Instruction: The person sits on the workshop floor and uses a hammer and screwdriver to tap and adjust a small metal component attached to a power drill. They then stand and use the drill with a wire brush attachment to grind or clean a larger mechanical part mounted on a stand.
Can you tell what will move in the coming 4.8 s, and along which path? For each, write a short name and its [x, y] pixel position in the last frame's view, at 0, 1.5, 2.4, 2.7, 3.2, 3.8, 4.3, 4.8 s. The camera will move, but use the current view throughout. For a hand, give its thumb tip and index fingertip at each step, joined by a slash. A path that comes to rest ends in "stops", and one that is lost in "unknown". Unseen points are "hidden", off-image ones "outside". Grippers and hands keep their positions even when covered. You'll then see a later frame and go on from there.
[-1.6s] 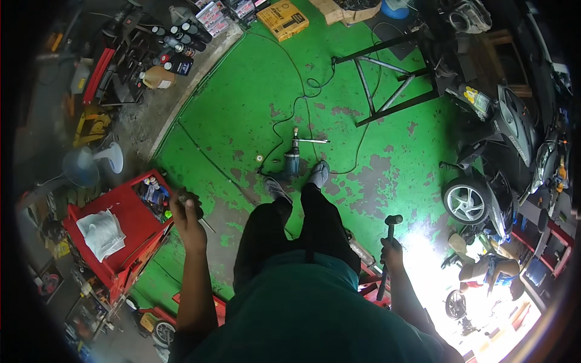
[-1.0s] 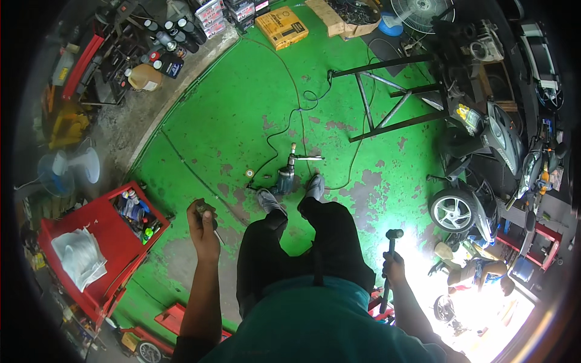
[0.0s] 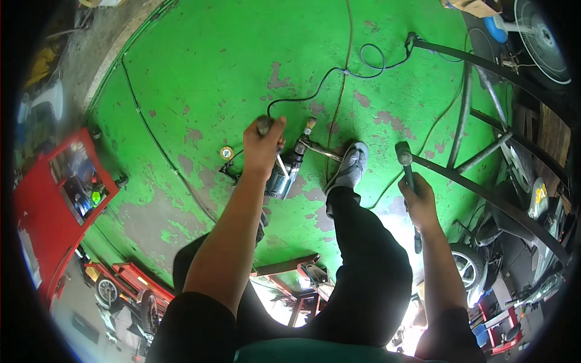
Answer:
ball-peen hammer: [410, 181] [361, 120] [362, 116] [359, 114] [355, 109] [263, 52] [212, 57] [212, 50]
screwdriver: [271, 143] [270, 105] [272, 108] [270, 109] [269, 107] [269, 106] [263, 111] [266, 111]
left hand: [283, 121]/[277, 132] [268, 85]/[268, 89] [273, 84]/[272, 89] [270, 86]/[272, 90] [268, 86]/[268, 91] [268, 86]/[270, 92] [261, 92]/[262, 101] [264, 95]/[264, 103]
right hand: [400, 185]/[401, 188] [350, 132]/[364, 135] [349, 127]/[355, 125] [347, 125]/[353, 124] [343, 121]/[350, 119] [264, 63]/[285, 59] [207, 60]/[226, 43] [212, 62]/[232, 46]

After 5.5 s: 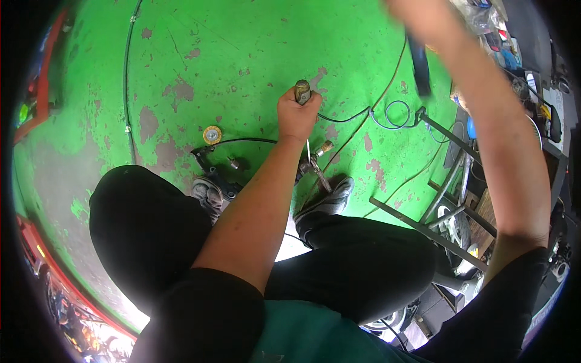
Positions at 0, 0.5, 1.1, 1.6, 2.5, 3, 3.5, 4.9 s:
ball-peen hammer: [418, 59] [337, 30] [341, 106] [409, 83] [443, 142] [443, 141] [441, 141] [437, 128]
screwdriver: [304, 113] [310, 116] [299, 154] [310, 126] [336, 135] [335, 136] [333, 135] [337, 130]
left hand: [315, 95]/[310, 103] [323, 99]/[319, 106] [313, 126]/[306, 134] [320, 105]/[319, 111] [349, 134]/[344, 122] [348, 131]/[342, 123] [348, 129]/[339, 120] [354, 127]/[344, 112]
right hand: outside [341, 36]/[349, 37] [354, 91]/[365, 94] [413, 94]/[408, 105] [442, 155]/[424, 163] [442, 156]/[424, 161] [440, 154]/[422, 160] [436, 141]/[419, 146]

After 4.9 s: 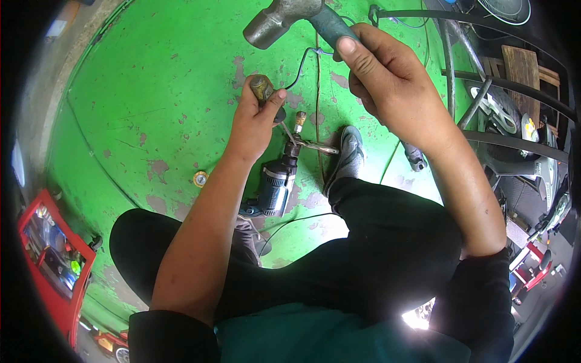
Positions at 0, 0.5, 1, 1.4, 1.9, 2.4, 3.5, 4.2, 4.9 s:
ball-peen hammer: [332, 29] [315, 60] [285, 110] [300, 122] [324, 28] [336, 44] [423, 36] outside [375, 114]
screwdriver: [273, 106] [275, 122] [276, 137] [283, 144] [267, 129] [259, 121] [259, 105] [227, 100] [272, 134]
left hand: [283, 92]/[270, 84] [287, 120]/[275, 106] [292, 126]/[284, 121] [299, 137]/[290, 127] [273, 119]/[265, 112] [263, 110]/[255, 102] [263, 94]/[259, 89] [226, 78]/[224, 76] [288, 140]/[282, 135]
right hand: [337, 45]/[339, 64] [327, 81]/[343, 79] [311, 123]/[321, 100] [308, 109]/[324, 91] [356, 53]/[372, 48] [365, 67]/[380, 68] outside outside/[308, 2] [368, 117]/[370, 120]

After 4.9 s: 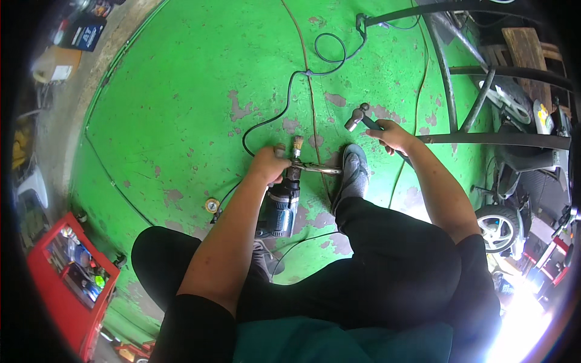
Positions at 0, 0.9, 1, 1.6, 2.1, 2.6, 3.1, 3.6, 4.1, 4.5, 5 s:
ball-peen hammer: [377, 128] [377, 140] stops
screwdriver: [277, 159] [294, 179] [295, 179] [296, 161] [271, 153] [229, 136] [236, 144] stops
narrow wire end brush: [298, 144] [298, 144] [298, 144] [288, 129] [283, 131] stops
round brass wire wheel brush: [212, 205] [212, 205] [212, 205] [212, 205] [212, 205] [212, 205] [212, 206] [216, 203] [243, 168] [307, 146] [303, 145]
left hand: [289, 165]/[285, 161] [291, 174]/[280, 159] [289, 172]/[279, 159] [290, 142]/[280, 135] [267, 137]/[258, 132] [207, 155]/[198, 153] [212, 208]/[209, 208] [213, 203]/[207, 204] [232, 179]/[227, 168] [291, 150]/[292, 141] [287, 158]/[288, 147]
right hand: [367, 133]/[372, 134] [364, 136]/[373, 122] [358, 137]/[367, 122] [340, 147]/[345, 128] [340, 145]/[344, 126] [339, 138]/[344, 119] [336, 137]/[342, 117] [336, 136]/[342, 116] [336, 134]/[342, 115] [329, 151]/[331, 135] [325, 155]/[325, 139]

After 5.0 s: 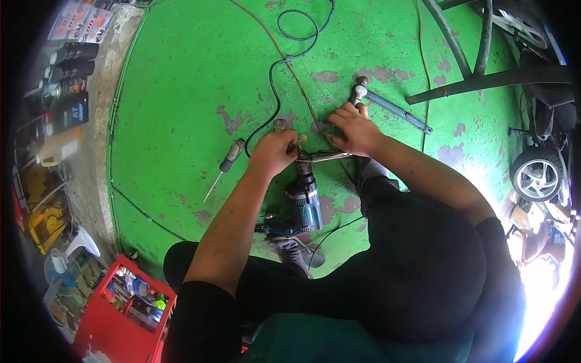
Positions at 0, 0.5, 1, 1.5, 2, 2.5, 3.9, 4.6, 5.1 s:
left hand: [294, 153]/[291, 142] [295, 150]/[293, 141] [295, 154]/[292, 146] [310, 175]/[295, 174] [315, 167]/[302, 170] stops
right hand: [333, 138]/[328, 122] [316, 150]/[305, 131] [312, 154]/[305, 146] stops

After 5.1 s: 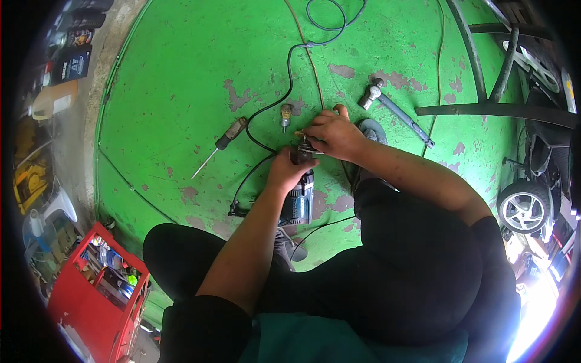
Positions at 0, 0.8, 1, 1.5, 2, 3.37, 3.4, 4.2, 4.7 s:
ball-peen hammer: [396, 111] [396, 111] [396, 111] [397, 111] [393, 108] [449, 116] [449, 114] [441, 86] [350, 18]
screwdriver: [222, 142] [222, 142] [222, 142] [222, 142] [222, 121] [363, 177] [364, 176] [264, 121] [280, 122]
left hand: [315, 159]/[301, 158] [319, 159]/[306, 158] [316, 160]/[305, 157] [286, 170]/[274, 169] [226, 133]/[216, 118] [386, 188]/[379, 170] [387, 187]/[379, 169] [290, 107]/[291, 115] [307, 116]/[302, 122]
right hand: [314, 142]/[307, 135] [314, 142]/[307, 135] [314, 142]/[307, 135] [373, 98]/[377, 85] [387, 109]/[393, 101] [436, 119]/[437, 111] [436, 118]/[438, 111] [427, 89]/[429, 77] [343, 42]/[346, 24]

